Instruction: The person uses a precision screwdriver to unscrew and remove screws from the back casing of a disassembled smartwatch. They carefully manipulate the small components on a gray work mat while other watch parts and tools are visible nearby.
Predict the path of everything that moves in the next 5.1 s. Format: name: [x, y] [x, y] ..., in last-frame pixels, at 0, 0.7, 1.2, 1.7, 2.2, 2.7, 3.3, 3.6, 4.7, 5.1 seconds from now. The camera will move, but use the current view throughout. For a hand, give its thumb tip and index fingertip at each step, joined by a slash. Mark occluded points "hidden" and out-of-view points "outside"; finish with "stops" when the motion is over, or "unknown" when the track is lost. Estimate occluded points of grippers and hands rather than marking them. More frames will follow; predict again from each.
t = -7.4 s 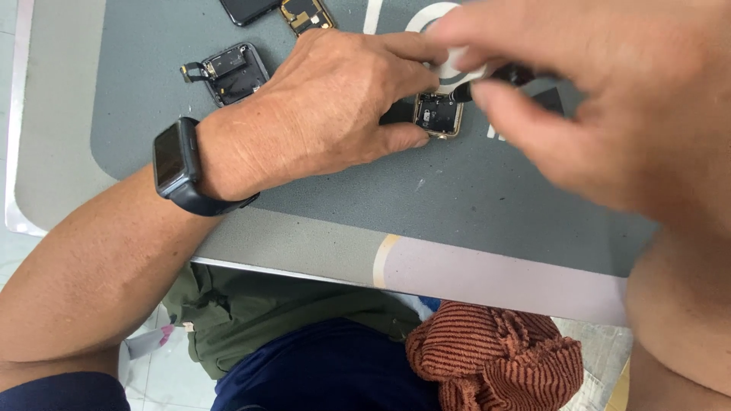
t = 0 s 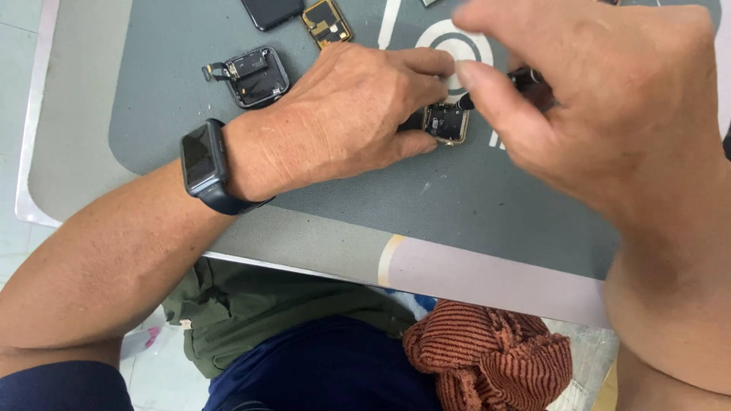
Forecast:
black precision screwdriver: [514, 82] [516, 84] [516, 100] [510, 86] [519, 90] [515, 92] [509, 93] [503, 90] [515, 73] [509, 91]
left hand: [427, 143]/[421, 103] [426, 144]/[419, 106] [426, 143]/[410, 112] [430, 142]/[428, 104] [428, 141]/[433, 96] [429, 139]/[422, 104] [430, 139]/[414, 109] [429, 142]/[414, 109] [409, 258]/[432, 250] [438, 156]/[433, 104]
right hand: [472, 46]/[476, 44] [491, 62]/[465, 19] [488, 78]/[464, 43] [495, 71]/[453, 23] [483, 56]/[459, 44] [492, 65]/[465, 38] [487, 85]/[444, 44] [490, 84]/[442, 35] [497, 49]/outside [508, 80]/[457, 23]

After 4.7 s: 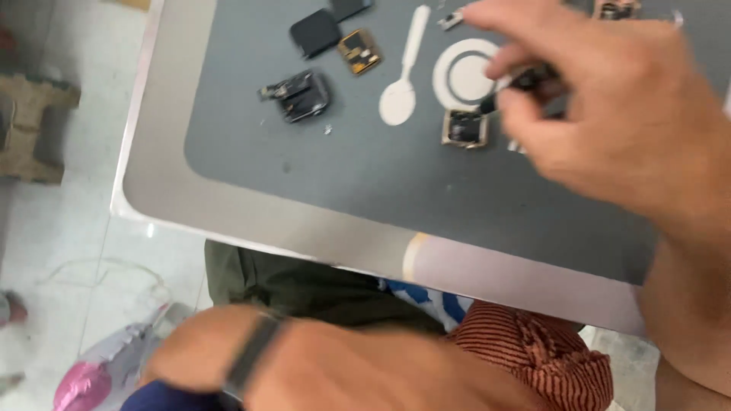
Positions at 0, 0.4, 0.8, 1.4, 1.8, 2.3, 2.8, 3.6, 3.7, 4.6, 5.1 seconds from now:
black precision screwdriver: [523, 83] [516, 99] [529, 106] [519, 97] [505, 109] [521, 103] [508, 112] [525, 94] [525, 95] [527, 99] [528, 102]
left hand: [417, 235]/[441, 234] [458, 163]/[452, 115] [464, 163]/[468, 113] [464, 162]/[443, 132] [461, 161]/[443, 125] [460, 161]/[440, 128] [450, 152]/[438, 131] [447, 156]/[447, 121] [445, 156]/[447, 122] [448, 157]/[446, 123] [447, 161]/[435, 131]
right hand: [506, 63]/[476, 14] [515, 90]/[465, 44] [501, 101]/[478, 66] [510, 85]/[477, 54] [514, 107]/[464, 71] [510, 88]/[469, 60] [507, 92]/[452, 58] [634, 76]/[589, 61] unknown

